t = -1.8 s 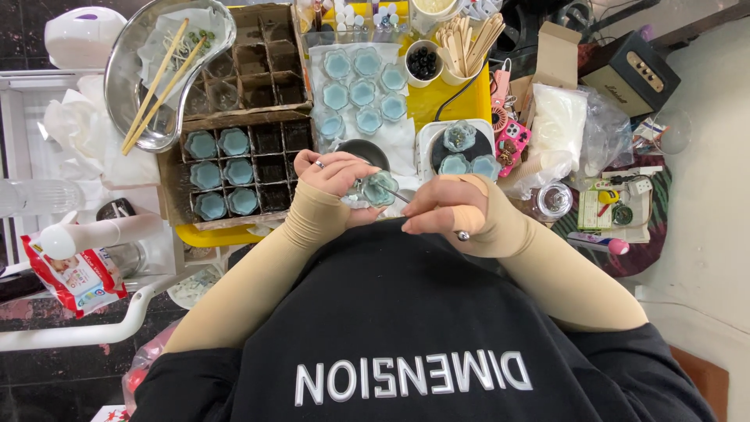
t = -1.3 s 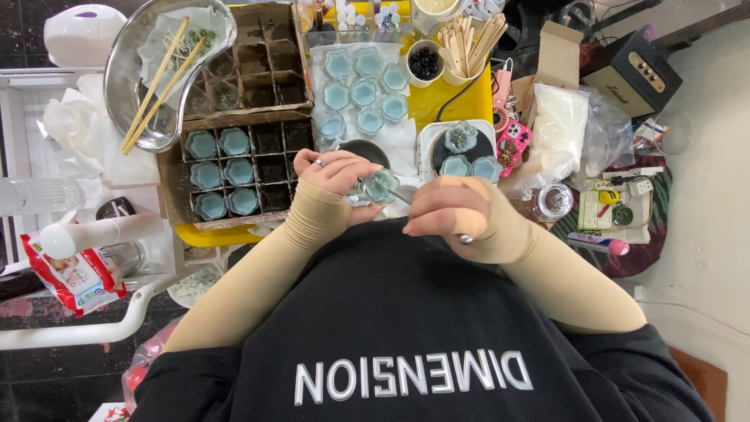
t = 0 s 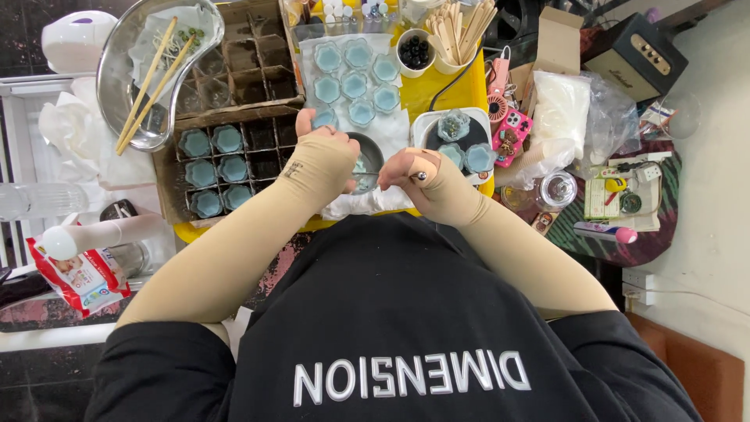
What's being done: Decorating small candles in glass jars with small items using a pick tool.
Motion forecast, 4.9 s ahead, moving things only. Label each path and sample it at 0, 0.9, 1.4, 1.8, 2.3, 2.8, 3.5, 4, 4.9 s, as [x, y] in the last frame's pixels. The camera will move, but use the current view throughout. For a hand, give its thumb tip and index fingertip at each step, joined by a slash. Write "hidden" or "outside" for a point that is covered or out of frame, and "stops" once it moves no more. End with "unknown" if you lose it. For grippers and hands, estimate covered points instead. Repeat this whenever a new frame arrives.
thin metal spatula pick: [384, 175] [395, 172] [391, 171] [394, 172] [376, 178] [384, 178] [412, 185] [424, 190] [427, 176]
small glass jar of blue wax: [355, 173] [354, 175] hidden hidden hidden [336, 167] [319, 171] stops
left hand: [349, 189]/[343, 158] [334, 193]/[325, 167] [332, 190]/[327, 167] [329, 189]/[325, 165] [333, 191]/[326, 164] [340, 187]/[331, 152] [324, 185]/[314, 159] [318, 185]/[310, 157] [325, 186]/[315, 156]
right hand: [395, 179]/[390, 183] [397, 170]/[395, 174] [394, 176]/[391, 176] [403, 175]/[399, 176] [387, 186]/[379, 183] [396, 197]/[386, 192] [436, 187]/[446, 186] [448, 189]/[457, 194] [458, 175]/[455, 163]

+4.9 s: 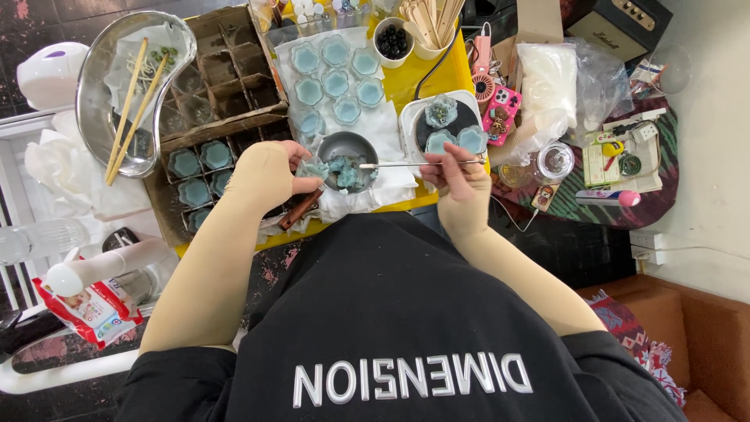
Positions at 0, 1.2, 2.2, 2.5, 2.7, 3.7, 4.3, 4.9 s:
thin metal spatula pick: [421, 164] [423, 174] [419, 177] [434, 182] [445, 176] [452, 173] [391, 185] [401, 173]
small glass jar of blue wax: [311, 171] [312, 172] [311, 171] [311, 172] [310, 171] [315, 173] [338, 175] [328, 164]
left hand: [319, 186]/[306, 157] [321, 186]/[309, 158] [318, 185]/[305, 158] [319, 185]/[306, 157] [318, 186]/[305, 157] [319, 192]/[313, 158] [331, 197]/[331, 161] [328, 184]/[327, 151]
right hand: [452, 159]/[447, 147] [443, 178]/[442, 174] [437, 182]/[441, 182] [452, 188]/[458, 190] [463, 182]/[467, 180] [474, 176]/[478, 170] [409, 194]/[403, 196] [412, 186]/[413, 185]

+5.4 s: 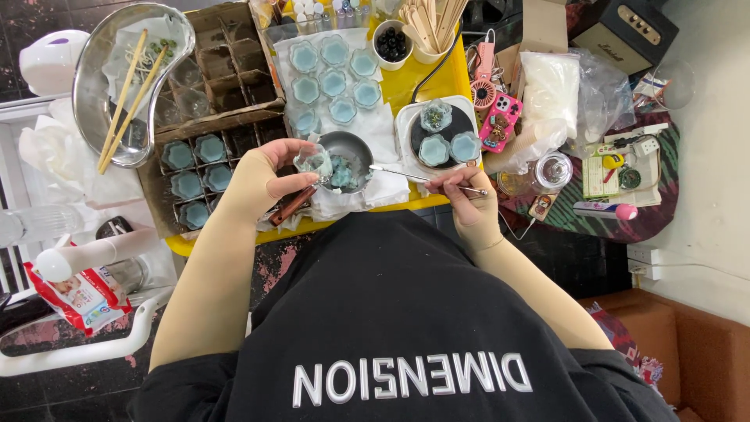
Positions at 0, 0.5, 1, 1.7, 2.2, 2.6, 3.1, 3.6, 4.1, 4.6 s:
thin metal spatula pick: [427, 179] [406, 169] [433, 174] [585, 177] [587, 181] [567, 174] [543, 169] [502, 151] [470, 163] [465, 162]
small glass jar of blue wax: [313, 162] [315, 166] [315, 167] [420, 148] [431, 125] [426, 130] [424, 124] [441, 119] stops
left hand: [313, 179]/[315, 151] [317, 184]/[314, 154] [320, 185]/[315, 153] [407, 179]/[423, 131] [412, 145]/[431, 113] [407, 149]/[428, 118] [403, 146]/[431, 113] [383, 135]/[389, 98] [367, 174]/[361, 138] [381, 189]/[372, 145]
right hand: [449, 183]/[453, 183] [429, 178]/[434, 177] [451, 180]/[457, 180] [618, 184]/[630, 185] [635, 190]/[647, 186] [608, 178]/[617, 174] [587, 172]/[597, 168] [504, 149]/[501, 151] [467, 175]/[457, 173] [465, 180]/[457, 178]

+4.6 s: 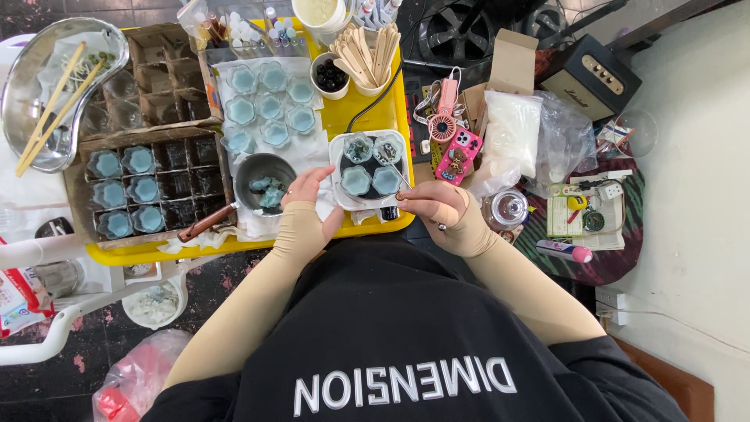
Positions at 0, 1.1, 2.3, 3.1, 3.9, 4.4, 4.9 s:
thin metal spatula pick: [414, 190] [452, 182] [381, 205] [287, 229] [293, 224] [298, 219] [307, 214]
small glass jar of blue wax: [356, 179] [356, 182] [283, 203] [216, 208] [213, 208] [237, 197] [248, 196]
left hand: [339, 212]/[331, 168] [370, 202]/[347, 171] [324, 220]/[303, 187] [285, 226]/[271, 193] [278, 223]/[266, 187] [282, 212]/[266, 182] [276, 219]/[255, 186]
right hand: [415, 207]/[404, 205] [468, 189]/[465, 186] [410, 202]/[410, 195] [299, 232]/[289, 234] [301, 225]/[294, 228] [304, 221]/[296, 221] [310, 217]/[302, 217]

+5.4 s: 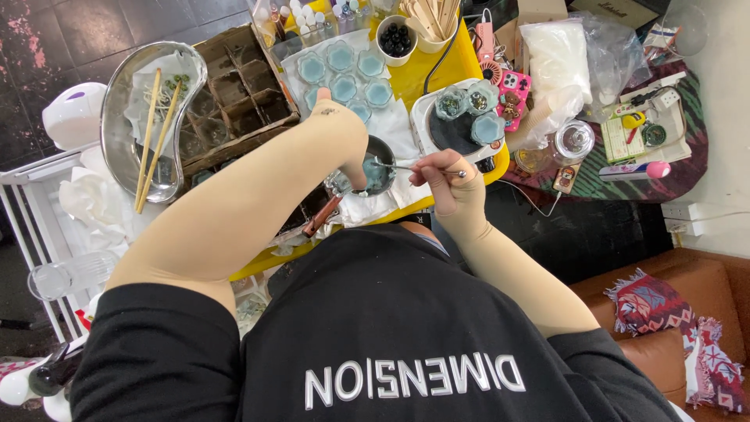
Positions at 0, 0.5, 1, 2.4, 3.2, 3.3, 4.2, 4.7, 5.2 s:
thin metal spatula pick: [417, 169] [432, 169] [444, 187] [462, 180] [472, 174] [475, 170] [557, 125] [572, 126] [568, 121]
small glass jar of blue wax: [340, 182] [340, 180] [334, 181] [335, 183] hidden hidden [424, 160] [428, 146] [441, 147]
left hand: [358, 195]/[338, 153] [357, 189]/[328, 161] [352, 189]/[329, 153] [354, 191]/[332, 154] [320, 200]/[300, 169] [312, 199]/[289, 167] [434, 180]/[413, 150] [442, 165]/[410, 145] [470, 167]/[431, 140]
right hand: [424, 169]/[419, 169] [464, 159]/[450, 158] [482, 182]/[472, 183] [502, 178]/[500, 175] [517, 172]/[512, 168] [521, 167]/[516, 164] [621, 112]/[617, 108] [635, 112]/[631, 105] [632, 106]/[627, 101]

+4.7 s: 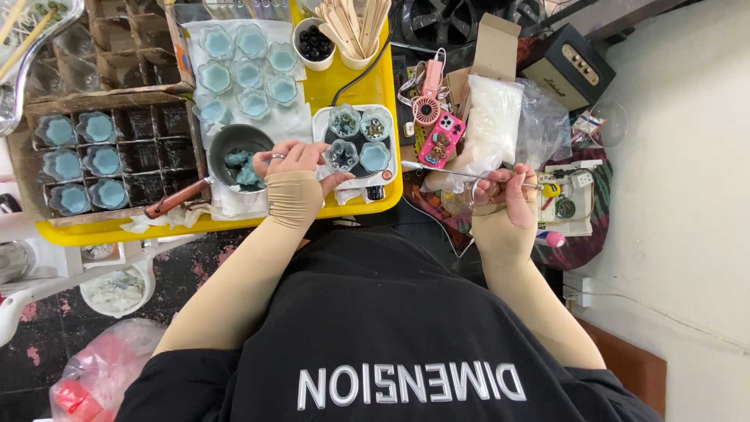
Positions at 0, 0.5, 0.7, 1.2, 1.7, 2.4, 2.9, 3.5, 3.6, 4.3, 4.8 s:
thin metal spatula pick: [472, 175] [470, 169] [473, 166] [478, 171] [475, 172] [469, 160] [459, 162] [405, 194] [376, 199] [273, 205] [256, 211]
small glass jar of blue wax: [374, 156] [374, 156] [374, 156] [380, 158] [382, 160] [323, 207] [322, 203] [293, 190] [282, 188] [222, 182] [192, 178]
left hand: [351, 178]/[323, 149] [373, 188]/[340, 150] [383, 180]/[359, 155] [386, 178]/[354, 154] [385, 177]/[361, 150] [330, 222]/[308, 197] [329, 216]/[311, 193] [324, 200]/[294, 173] [318, 200]/[285, 172] [287, 203]/[256, 166] [277, 202]/[243, 157]
right hand: [522, 177]/[520, 170] [521, 170]/[518, 165] [527, 168]/[522, 162] [530, 174]/[526, 168] [527, 174]/[523, 169] [524, 161]/[518, 154] [510, 157]/[506, 152] [451, 189]/[451, 183] [416, 202]/[415, 200] [285, 222]/[269, 216] [271, 228]/[245, 225]

